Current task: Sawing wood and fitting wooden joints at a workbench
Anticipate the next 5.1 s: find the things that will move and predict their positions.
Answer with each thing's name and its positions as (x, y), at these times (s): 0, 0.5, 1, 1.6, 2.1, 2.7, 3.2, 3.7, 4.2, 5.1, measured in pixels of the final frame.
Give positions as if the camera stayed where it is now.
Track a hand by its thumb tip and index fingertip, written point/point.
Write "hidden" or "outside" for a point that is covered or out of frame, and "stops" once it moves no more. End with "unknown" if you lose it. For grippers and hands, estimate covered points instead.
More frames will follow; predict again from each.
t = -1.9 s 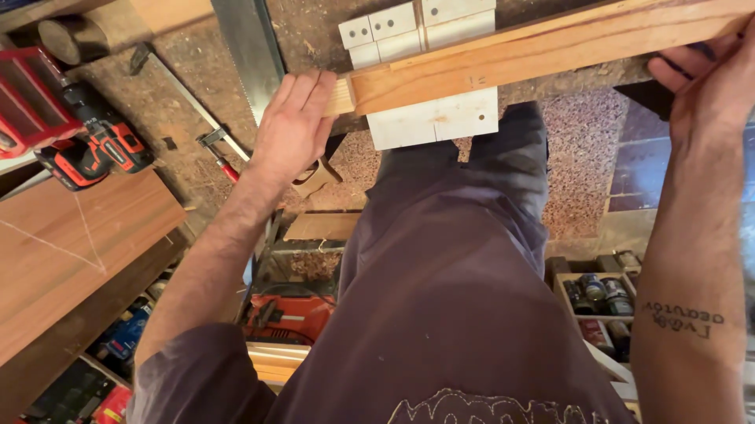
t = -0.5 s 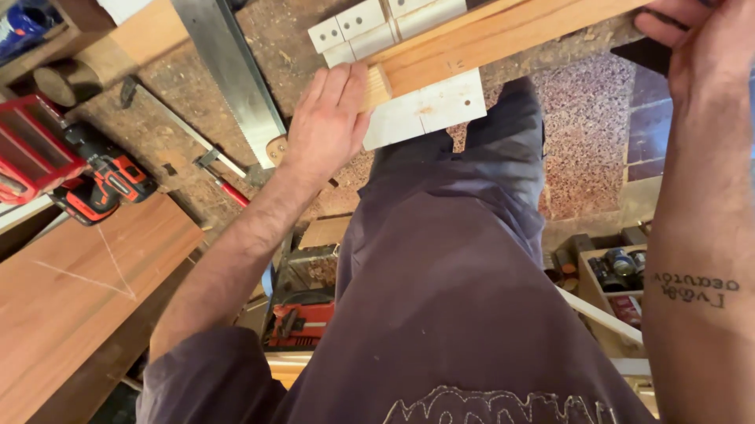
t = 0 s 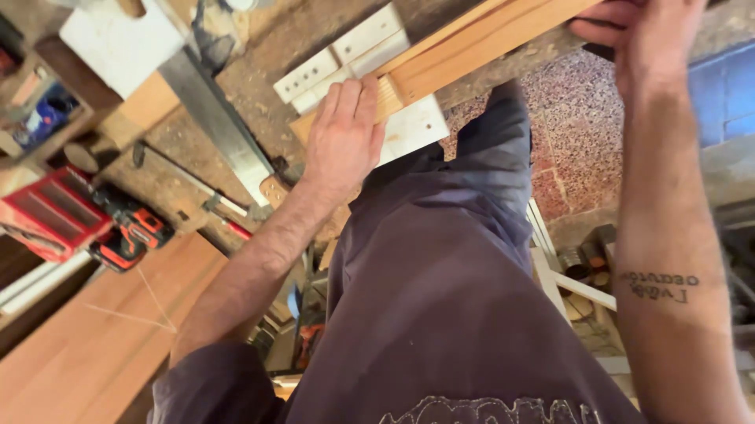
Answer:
long pine board with a raised edge strip: (484, 38) (526, 11) (526, 10) (526, 6) (530, 5) outside outside outside outside outside
small wooden block: (386, 98) (389, 92) (389, 95) (405, 89) (422, 78) (455, 47) (518, 16) outside outside outside
left hand: (380, 125)/(368, 78) (388, 114)/(376, 70) (395, 113)/(370, 75) (417, 100)/(383, 74) (431, 92)/(403, 55) (457, 73)/(438, 34) (517, 38)/outside outside outside outside
right hand: outside outside outside outside outside outside outside outside outside (571, 15)/(575, 1)

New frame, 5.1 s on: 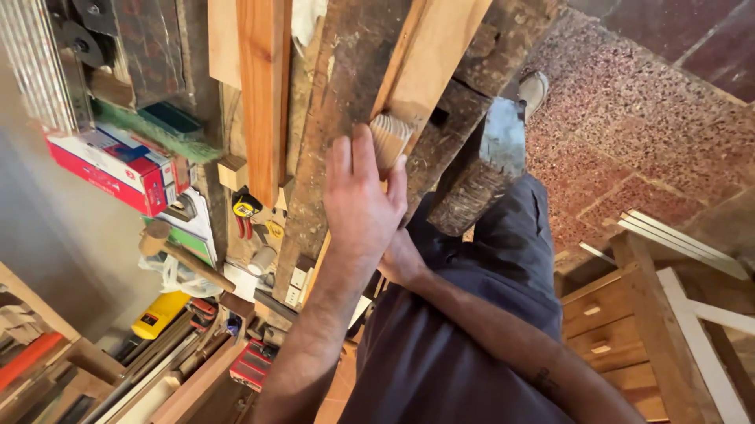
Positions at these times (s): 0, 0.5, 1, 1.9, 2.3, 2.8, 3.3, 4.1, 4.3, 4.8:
long pine board with a raised edge strip: (415, 88) (410, 96) (412, 107) (438, 61) (437, 47) (447, 24) (447, 31) (384, 121) (391, 108) (393, 88)
small wooden block: (389, 141) (384, 145) (370, 185) (382, 111) (389, 90) (405, 41) outside outside hidden (708, 339)
left hand: (401, 154)/(362, 123) (398, 159)/(361, 131) (389, 193)/(344, 172) (409, 117)/(351, 102) (413, 97)/(358, 81) (419, 58)/(376, 30) (440, 1)/outside outside unknown
right hand: (363, 246)/(367, 232) (360, 252)/(362, 239) (378, 233)/(377, 218) (465, 39)/(458, 42) (465, 7)/(455, 28) outside/(455, 22) (434, 76)/(441, 49) (435, 87)/(442, 61) (452, 84)/(460, 49) (644, 146)/(653, 103)

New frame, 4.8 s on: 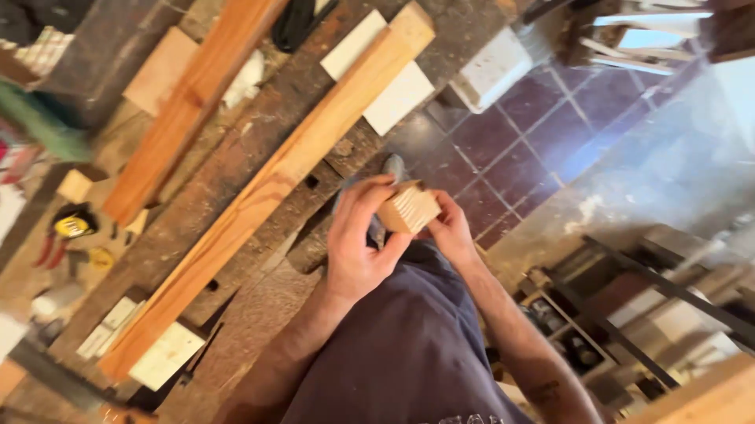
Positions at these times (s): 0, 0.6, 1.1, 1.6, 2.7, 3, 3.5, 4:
small wooden block: (408, 210) (498, 194) outside outside (635, 38) (629, 38) (680, 28) outside
left hand: (414, 219)/(395, 186) (505, 203)/(494, 179) outside/(747, 152) outside (625, 40)/(641, 25) (620, 38)/(633, 24) (609, 48)/(615, 40) outside/(749, 9)
right hand: (414, 216)/(418, 198) (529, 208)/(522, 207) (700, 246)/(688, 241) (669, 211)/(659, 206) (645, 50)/(665, 39) (630, 51)/(649, 44) (631, 54)/(646, 47) (676, 64)/(687, 59)

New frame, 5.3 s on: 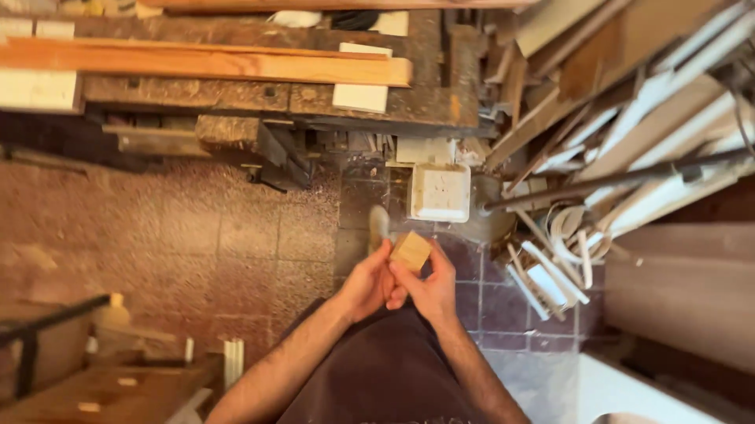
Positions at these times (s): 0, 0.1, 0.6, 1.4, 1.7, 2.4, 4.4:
long pine board with a raised edge strip: (195, 64) (195, 64) (195, 64) (180, 13) outside outside (236, 58)
small wooden block: (410, 251) (413, 205) (431, 25) (412, 11) stops
left hand: (388, 238)/(415, 255) (370, 210)/(396, 220) (310, 142)/(321, 149) (199, 62)/(202, 63) (164, 30)/(163, 27) outside (200, 117)/(200, 123)
right hand: (395, 263)/(411, 240) (402, 222)/(418, 202) (427, 51)/(444, 35) (407, 57)/(413, 68) (416, 6)/(420, 14) outside (405, 50)/(410, 53)

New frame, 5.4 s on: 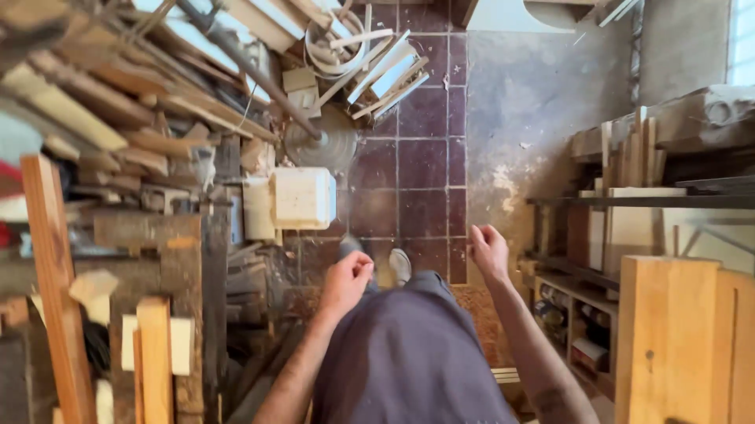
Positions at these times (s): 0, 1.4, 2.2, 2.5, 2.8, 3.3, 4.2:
long pine board with a raised edge strip: (155, 363) (155, 363) (155, 363) (155, 363) (155, 363) outside outside
thin pointed wooden stick: hidden (395, 20) (442, 306) (342, 397) outside outside outside
left hand: (371, 267)/(373, 264) (390, 29)/(388, 30) (435, 336)/(432, 312) outside/(313, 423) outside outside outside
right hand: (472, 231)/(470, 237) (455, 226)/(449, 230) (470, 267)/(450, 269) (364, 340)/(357, 350) (230, 404)/(238, 417) (146, 416)/(165, 408) (155, 405)/(167, 398)

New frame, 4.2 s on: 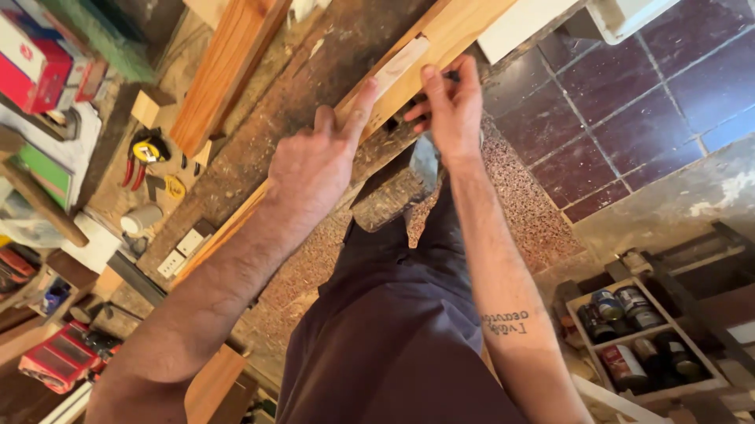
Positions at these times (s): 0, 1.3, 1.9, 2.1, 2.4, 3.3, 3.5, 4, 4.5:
long pine board with a raised edge strip: (387, 100) (405, 67) (338, 134) (319, 153) (303, 163) (276, 192) (285, 189) (269, 205) (301, 182)
thin pointed wooden stick: (383, 78) outside (280, 188) (254, 234) (197, 285) (176, 300) (180, 293) (212, 263) (257, 222)
left hand: (354, 152)/(370, 85) (441, 11)/outside (275, 234)/(260, 221) (254, 271)/(241, 262) (201, 315)/(188, 309) (177, 319)/(172, 322) (180, 315)/(173, 317) (209, 290)/(193, 288) (253, 248)/(238, 248)
right hand: (426, 71)/(440, 78) (433, 72)/(445, 85) (430, 67)/(440, 72) (424, 69)/(433, 80) (385, 134)/(398, 131) (247, 215)/(276, 193) (252, 215)/(318, 185) (254, 222)/(278, 201) (272, 219)/(286, 202)

